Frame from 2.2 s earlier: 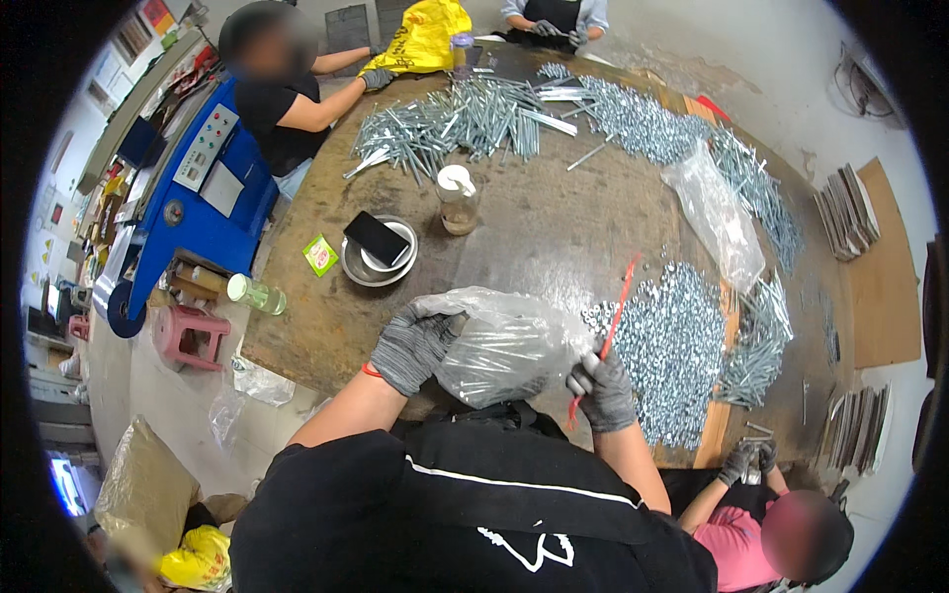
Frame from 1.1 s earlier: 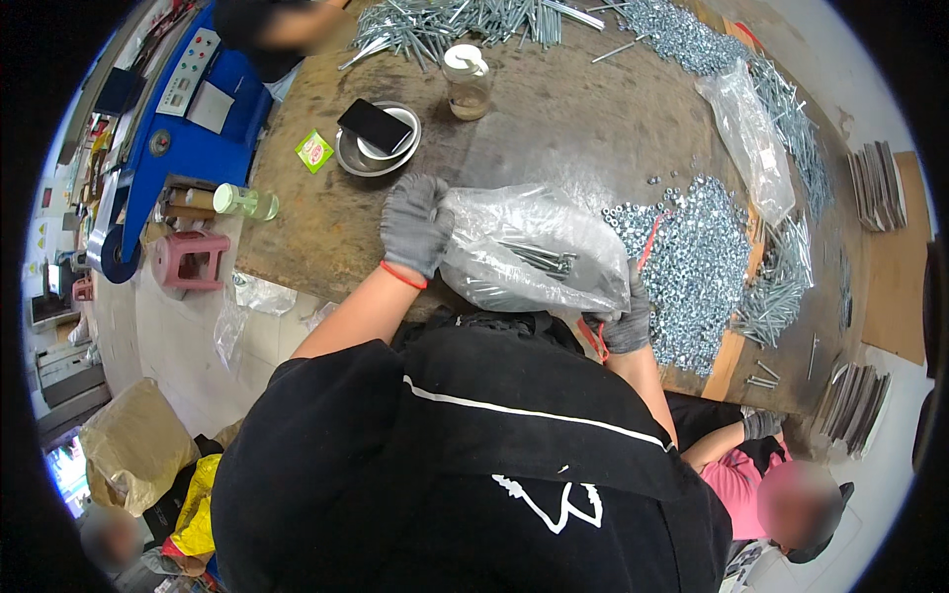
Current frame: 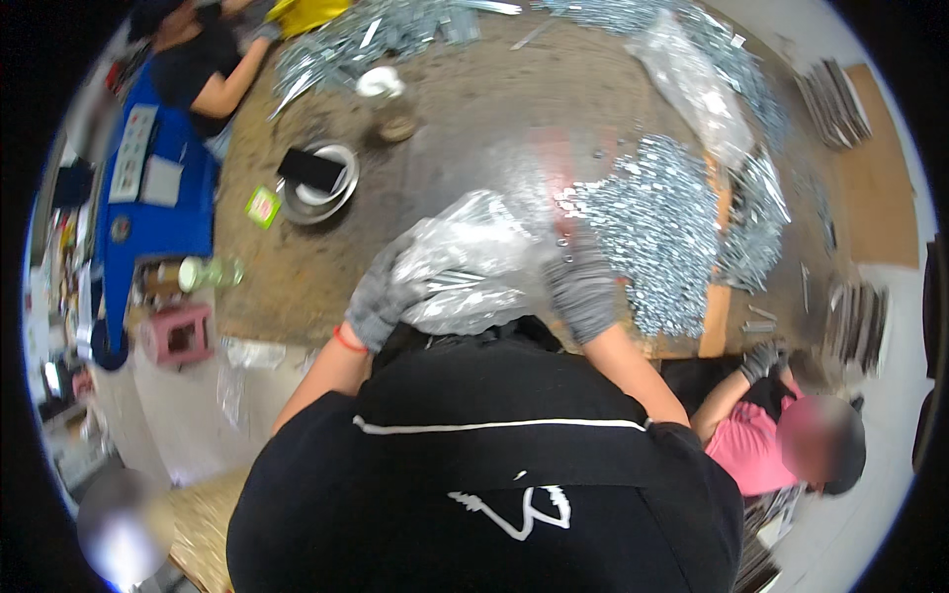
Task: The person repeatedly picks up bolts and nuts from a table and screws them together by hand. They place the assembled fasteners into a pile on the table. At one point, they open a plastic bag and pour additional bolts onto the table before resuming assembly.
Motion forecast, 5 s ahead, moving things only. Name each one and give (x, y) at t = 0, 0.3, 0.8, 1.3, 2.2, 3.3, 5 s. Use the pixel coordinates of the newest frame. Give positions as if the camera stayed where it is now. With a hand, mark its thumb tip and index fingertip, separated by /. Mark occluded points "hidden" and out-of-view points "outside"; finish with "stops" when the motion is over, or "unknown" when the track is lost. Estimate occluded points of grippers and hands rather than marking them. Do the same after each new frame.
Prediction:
clear plastic bolt bag: (472, 264) (464, 268) (499, 262) (485, 272) (493, 191) (534, 196) (712, 148)
red tie strip: (562, 215) (491, 248) (602, 222) (569, 250) (546, 289) (673, 245) hidden
batch of long silver bolts: (463, 282) (455, 277) (492, 262) (478, 292) (494, 191) (549, 168) (509, 161)
left hand: (424, 286)/(417, 239) (402, 264)/(415, 258) (467, 208)/(478, 226) (407, 253)/(438, 254) (417, 211)/(430, 214) (367, 197)/(358, 217) (475, 223)/(468, 204)
right hand: (533, 259)/(548, 231) (487, 271)/(504, 271) (583, 218)/(554, 222) (560, 266)/(555, 262) (533, 294)/(533, 285) (629, 282)/(630, 269) (773, 60)/(776, 42)

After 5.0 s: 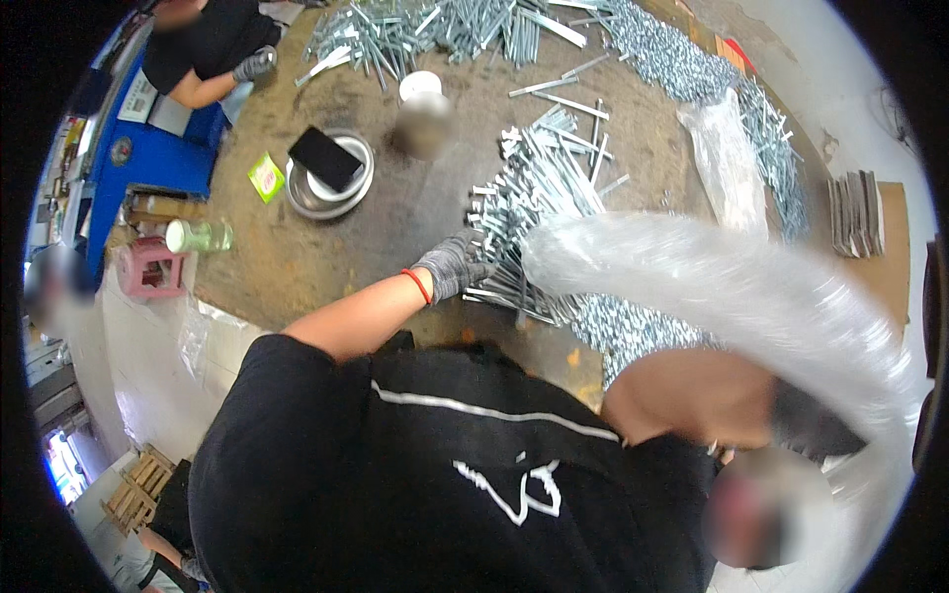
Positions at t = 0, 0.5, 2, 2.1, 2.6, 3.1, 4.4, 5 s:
clear plastic bolt bag: (741, 296) (683, 185) (441, 276) (444, 274) (466, 256) (410, 208) (533, 332) (518, 311)
red tie strip: hidden hidden (561, 144) (567, 152) (688, 233) (664, 283) hidden hidden
batch of long silver bolts: (537, 215) (515, 285) (545, 226) (547, 226) (538, 263) stops
left hand: (485, 267)/(483, 244) (491, 298)/(489, 245) (410, 252)/(406, 241) (412, 250)/(408, 240) (409, 244)/(412, 228) (386, 267)/(378, 231) (503, 381)/(543, 347) (467, 340)/(488, 323)
right hand: (837, 244)/(848, 221) (799, 280)/(790, 241) (565, 164)/(575, 173) (569, 172)/(580, 182) (705, 217)/(693, 214) (672, 288)/(655, 280) (516, 365)/(484, 352) (540, 370)/(529, 334)

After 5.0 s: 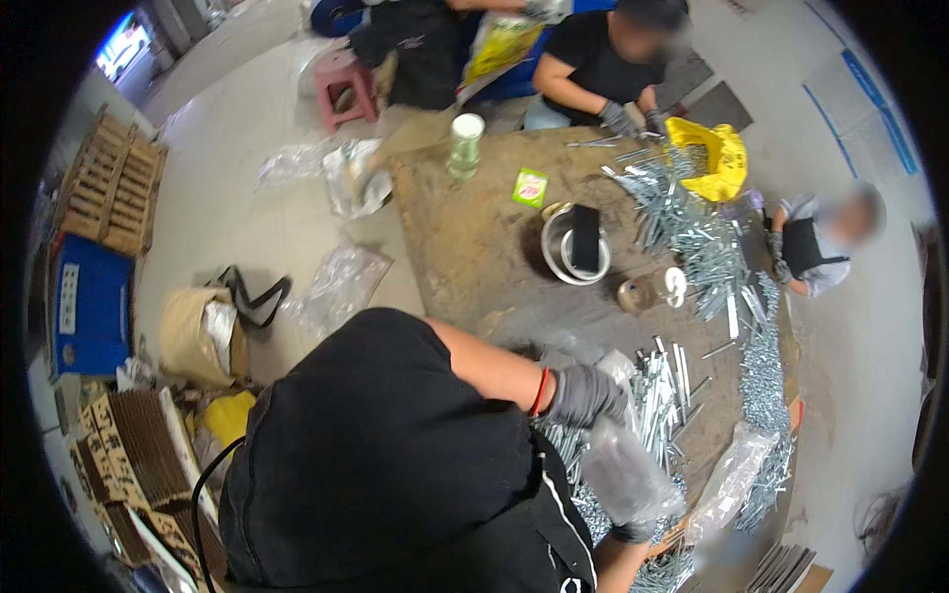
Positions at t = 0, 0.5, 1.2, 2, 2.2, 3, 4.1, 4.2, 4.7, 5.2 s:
clear plastic bolt bag: (611, 437) (454, 323) (225, 238) (292, 236) stops
left hand: (595, 422)/(618, 424) (402, 310)/(411, 307) (299, 233)/(266, 235) (481, 417)/(478, 411) (478, 431)/(484, 428) (484, 438)/(494, 424) (452, 419)/(454, 409) (453, 417)/(455, 408) (443, 414)/(444, 407) (466, 448)/(470, 446)
right hand: (609, 478)/(612, 454) (643, 446)/(626, 416) (594, 438)/(591, 428) (493, 487)/(490, 489) (495, 483)/(500, 482) (489, 465)/(494, 471) (506, 471)/(512, 470) (502, 471)/(512, 468) (502, 469)/(509, 469) (510, 464)/(510, 470)

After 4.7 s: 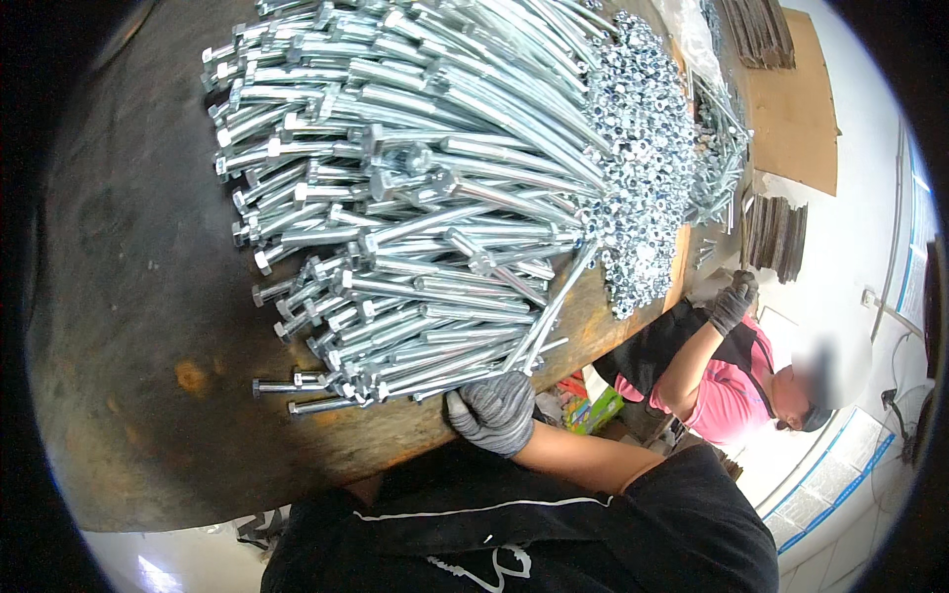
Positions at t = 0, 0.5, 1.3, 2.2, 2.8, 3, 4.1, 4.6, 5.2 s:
white woven sack: hidden (401, 415) (409, 462) (408, 467) (486, 527) stops
long silver hex bolt: hidden hidden hidden hidden (479, 348) (458, 347) (443, 490) (456, 472) (457, 475)
small silver nut: hidden hidden hidden hidden hidden hidden (547, 418) (522, 452) (516, 465)
left hand: (337, 360)/(326, 351) (392, 354)/(390, 337) (341, 374)/(320, 350) (380, 449)/(367, 433) (458, 360)/(448, 334) (455, 356)/(437, 336) (447, 507)/(438, 483) (448, 472)/(445, 449) (447, 469)/(447, 452)
right hand: (453, 398)/(456, 381) (446, 379)/(456, 368) (435, 436)/(431, 423) (444, 396)/(449, 373) (570, 261)/(593, 233) (558, 242)/(575, 222) (547, 423)/(553, 411) (527, 458)/(519, 443) (519, 471)/(519, 450)

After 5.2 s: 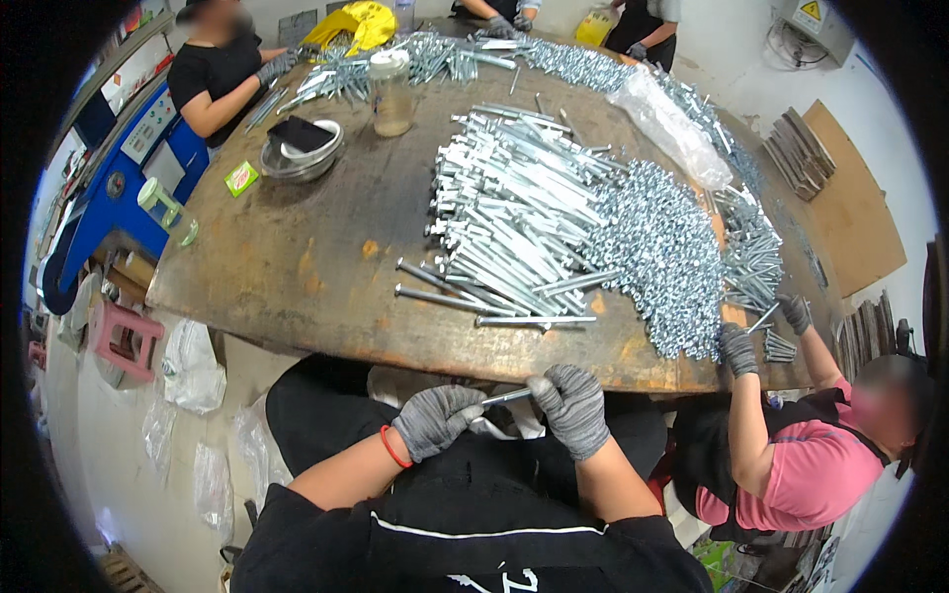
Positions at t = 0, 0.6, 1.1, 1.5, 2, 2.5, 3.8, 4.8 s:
long silver hex bolt: (535, 320) (535, 320) (535, 320) (546, 315) (535, 320) (487, 366) (498, 414) (475, 398)
small silver nut: hidden hidden hidden hidden hidden hidden (551, 403) (514, 400)
left hand: (477, 411)/(484, 403) (461, 423)/(466, 415) (481, 417)/(478, 409) (544, 334)/(544, 314) (523, 329)/(527, 316) (488, 372)/(486, 366) (500, 422)/(503, 422) (480, 401)/(480, 389)
right hand: (532, 380)/(542, 387) (519, 411)/(518, 392) (545, 396)/(547, 385) (616, 294)/(630, 280) (613, 304)/(624, 291) (587, 289)/(602, 281) (543, 410)/(548, 400) (524, 412)/(528, 408)

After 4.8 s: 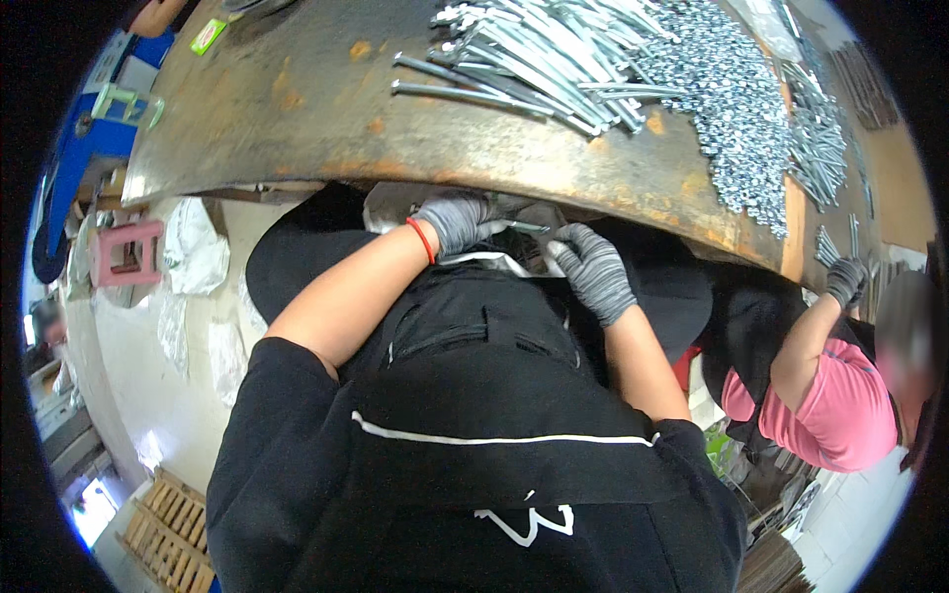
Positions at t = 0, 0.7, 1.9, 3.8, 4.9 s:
long silver hex bolt: (472, 96) (468, 105) (550, 253) hidden hidden
long silver hex bolt: (463, 80) (463, 80) (463, 80) (528, 241) hidden
long silver hex bolt: hidden hidden hidden (510, 85) (491, 248)
left hand: (503, 229)/(503, 215) (499, 113)/(492, 98) (565, 253)/(569, 235) (555, 252)/(561, 238) (530, 258)/(534, 240)
right hand: (557, 245)/(562, 240) (697, 145)/(705, 147) (640, 208)/(587, 208) (591, 248)/(597, 232) (569, 251)/(569, 247)

